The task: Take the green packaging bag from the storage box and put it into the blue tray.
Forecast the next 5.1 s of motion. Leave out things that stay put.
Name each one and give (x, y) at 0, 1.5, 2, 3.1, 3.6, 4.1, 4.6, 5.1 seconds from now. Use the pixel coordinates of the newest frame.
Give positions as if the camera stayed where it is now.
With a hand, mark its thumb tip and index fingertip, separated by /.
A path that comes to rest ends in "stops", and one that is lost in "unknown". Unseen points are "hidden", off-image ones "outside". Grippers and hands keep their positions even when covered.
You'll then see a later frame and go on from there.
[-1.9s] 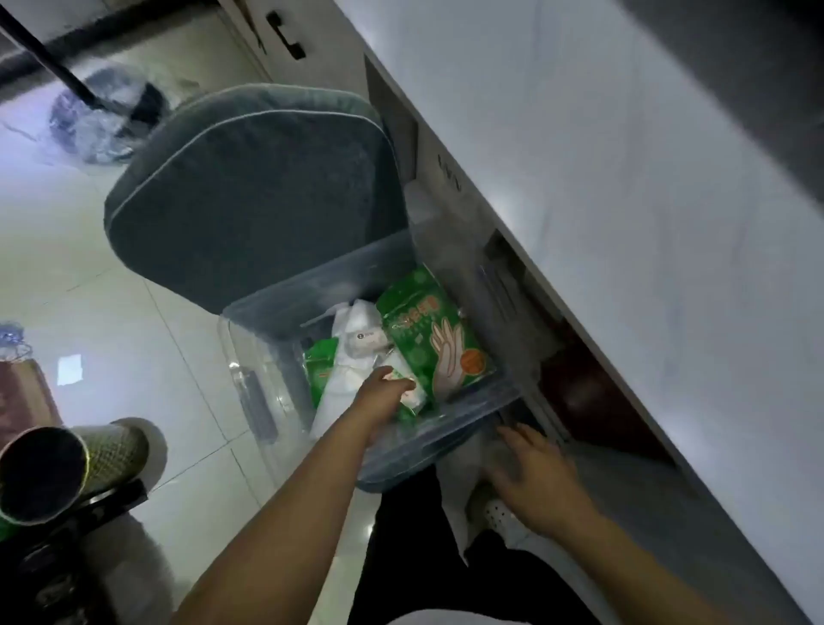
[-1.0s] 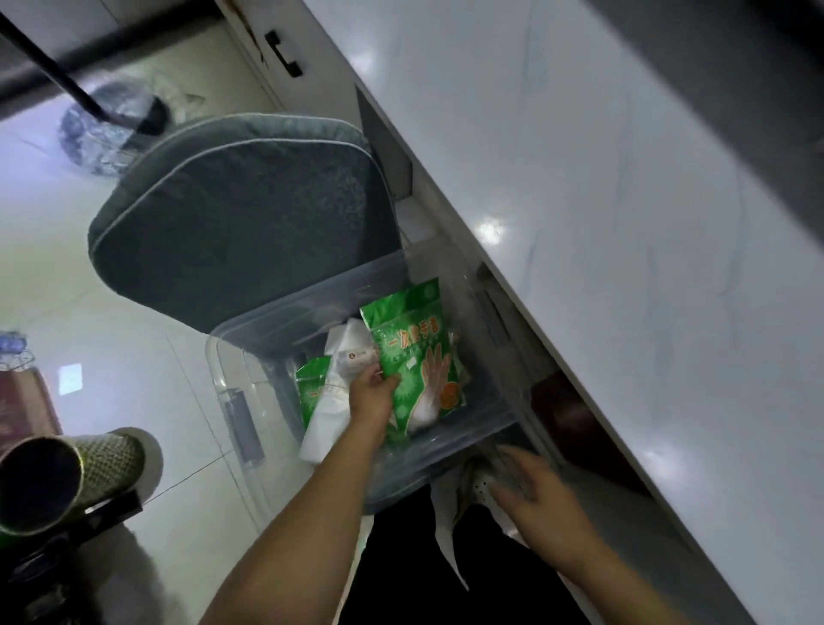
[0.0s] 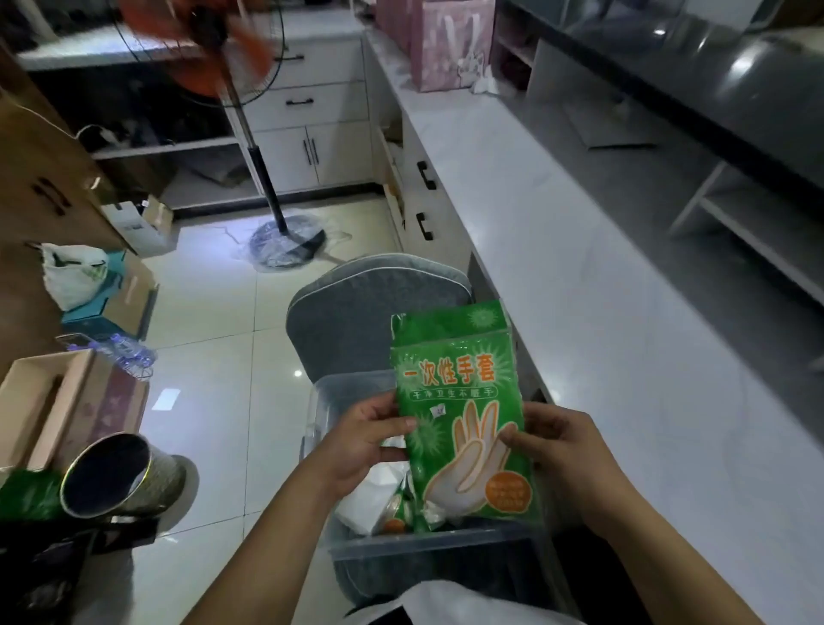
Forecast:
green disposable glove packet: (461, 419) (537, 564) (555, 537) outside outside (724, 584) (727, 586) outside
green disposable glove packet: hidden hidden hidden (723, 595) (673, 546) hidden hidden hidden
left hand: (416, 426)/(425, 402) (462, 473)/(462, 443) (445, 463)/(447, 444) (613, 560)/(660, 594) (637, 603)/(643, 541) (655, 573)/(656, 545) (665, 550)/(688, 522) outside
right hand: (503, 433)/(492, 420) (543, 623)/(538, 577) (568, 596)/(555, 553) outside outside (758, 624)/(770, 616) (756, 624)/(765, 615) outside

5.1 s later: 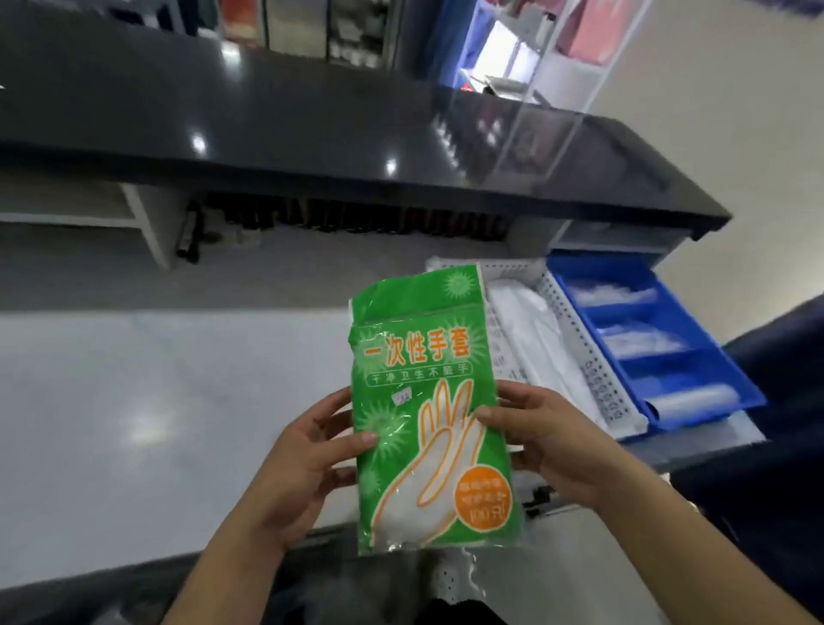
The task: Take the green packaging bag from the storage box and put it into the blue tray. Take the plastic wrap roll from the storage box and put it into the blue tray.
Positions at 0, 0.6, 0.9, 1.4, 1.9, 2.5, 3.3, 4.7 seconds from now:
green disposable glove packet: (431, 410) (683, 283) (732, 242) (599, 273) (608, 285) (598, 270) (604, 266) (604, 266)
left hand: (376, 442)/(374, 389) (657, 319)/(649, 284) (629, 321)/(601, 290) (608, 336)/(569, 301) (602, 340)/(581, 301) (603, 337)/(580, 298) (594, 328)/(570, 292) outside
right hand: (475, 419)/(460, 401) (738, 311)/(755, 287) (785, 259)/(773, 234) (645, 262)/(622, 256) (632, 264)/(613, 267) (612, 281)/(604, 260) (705, 340)/(692, 316) outside

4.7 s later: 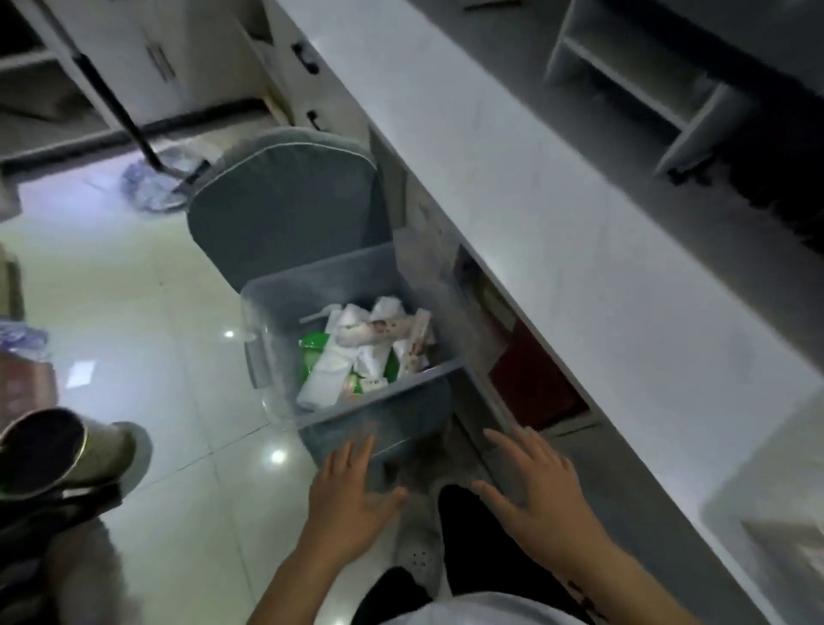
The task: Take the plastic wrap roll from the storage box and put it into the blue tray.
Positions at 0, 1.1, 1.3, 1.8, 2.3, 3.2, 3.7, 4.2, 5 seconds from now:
plastic wrap roll with printed label: (373, 331) (386, 312) (386, 317) (331, 313) (315, 313) (456, 366) outside outside outside
plastic wrap roll with printed label: (417, 340) (417, 340) (417, 340) (400, 335) (393, 322) (575, 479) hidden hidden outside
left hand: (406, 486)/(375, 428) (360, 332)/(368, 318) (356, 329)/(367, 318) (344, 347)/(331, 330) (333, 351)/(319, 326) (423, 411)/(443, 353) outside outside outside
right hand: (475, 481)/(484, 426) (417, 372)/(415, 367) (414, 372)/(416, 371) (390, 333)/(414, 340) (388, 327)/(399, 326) (544, 476)/(599, 466) outside outside outside

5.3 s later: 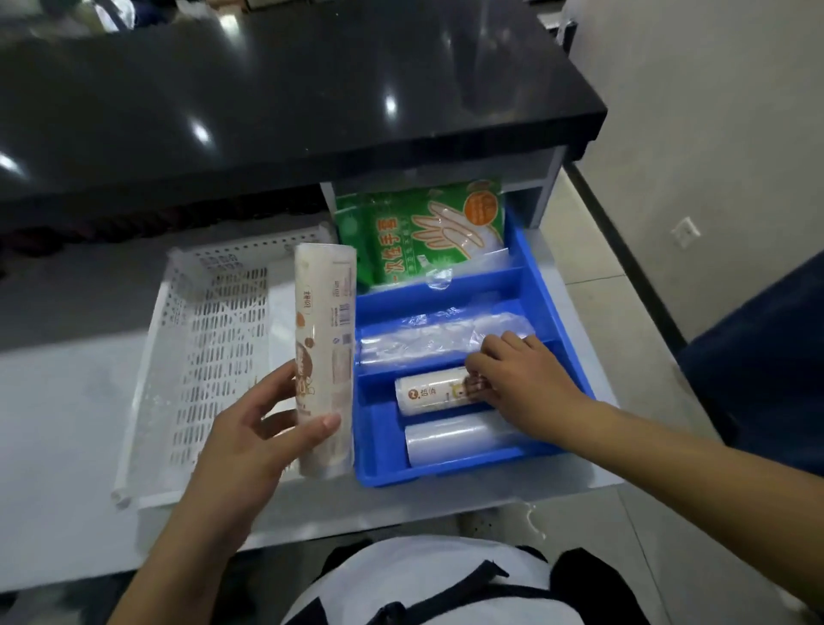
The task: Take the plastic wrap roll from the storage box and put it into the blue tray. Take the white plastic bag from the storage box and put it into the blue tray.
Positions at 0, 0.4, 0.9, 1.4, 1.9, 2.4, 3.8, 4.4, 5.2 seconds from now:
plastic wrap roll with printed label: (326, 358) (463, 386) (489, 387) (488, 391) stops
plastic wrap roll with printed label: (447, 389) (634, 399) (634, 399) (634, 399) (634, 399) hidden hidden hidden hidden
left hand: (333, 428)/(317, 358) (425, 435)/(439, 364) (476, 402)/(457, 343) (418, 361)/(424, 382) (382, 398)/(360, 367) (361, 438)/(330, 394) outside outside outside
right hand: (477, 388)/(469, 368) (590, 359)/(580, 344) (594, 425)/(588, 377) (590, 419)/(595, 370) (588, 424)/(583, 373) (566, 438)/(562, 381) outside outside outside

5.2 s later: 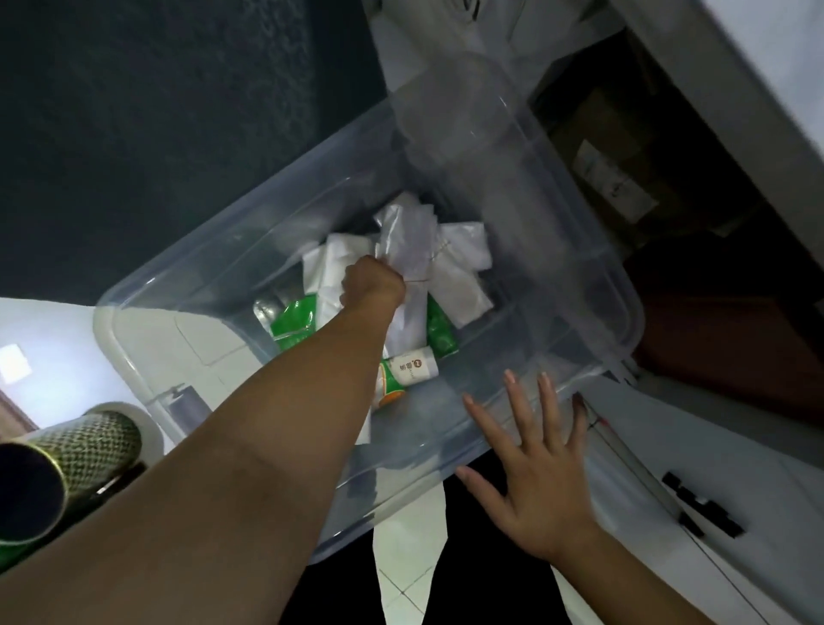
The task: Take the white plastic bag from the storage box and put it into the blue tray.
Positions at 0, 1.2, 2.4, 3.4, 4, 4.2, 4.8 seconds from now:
banded bundle of white plastic bags: (407, 271) (295, 359) hidden hidden hidden hidden outside
folded bundle of white plastic bags: (457, 286) (421, 256) hidden hidden hidden hidden hidden
left hand: (388, 279)/(378, 273) (283, 367)/(274, 341) unknown
right hand: (461, 463)/(474, 393) (432, 269)/(441, 262) unknown

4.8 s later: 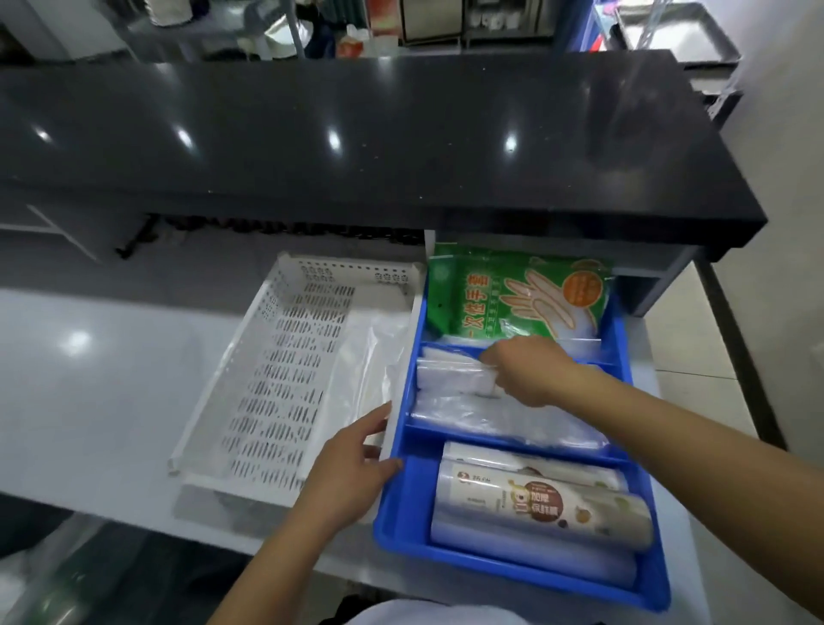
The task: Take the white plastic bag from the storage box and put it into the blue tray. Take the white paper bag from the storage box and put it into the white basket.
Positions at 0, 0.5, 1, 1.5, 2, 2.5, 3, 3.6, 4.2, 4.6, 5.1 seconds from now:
banded bundle of white plastic bags: (470, 374) (492, 371) (505, 377) (507, 385) (508, 386) (508, 395) (412, 491) hidden hidden hidden hidden
left hand: (403, 454)/(397, 396) (400, 460)/(408, 413) (412, 433)/(398, 377) (459, 354)/(472, 347) (457, 350)/(470, 330) (456, 400)/(460, 358) outside/(106, 563) outside outside outside outside
right hand: (506, 370)/(495, 376) (527, 389)/(500, 358) (546, 375)/(536, 346) (564, 377)/(551, 375) (578, 366)/(571, 343) (527, 417)/(541, 371) outside/(218, 533) outside outside outside/(30, 564) (19, 607)/(41, 575)

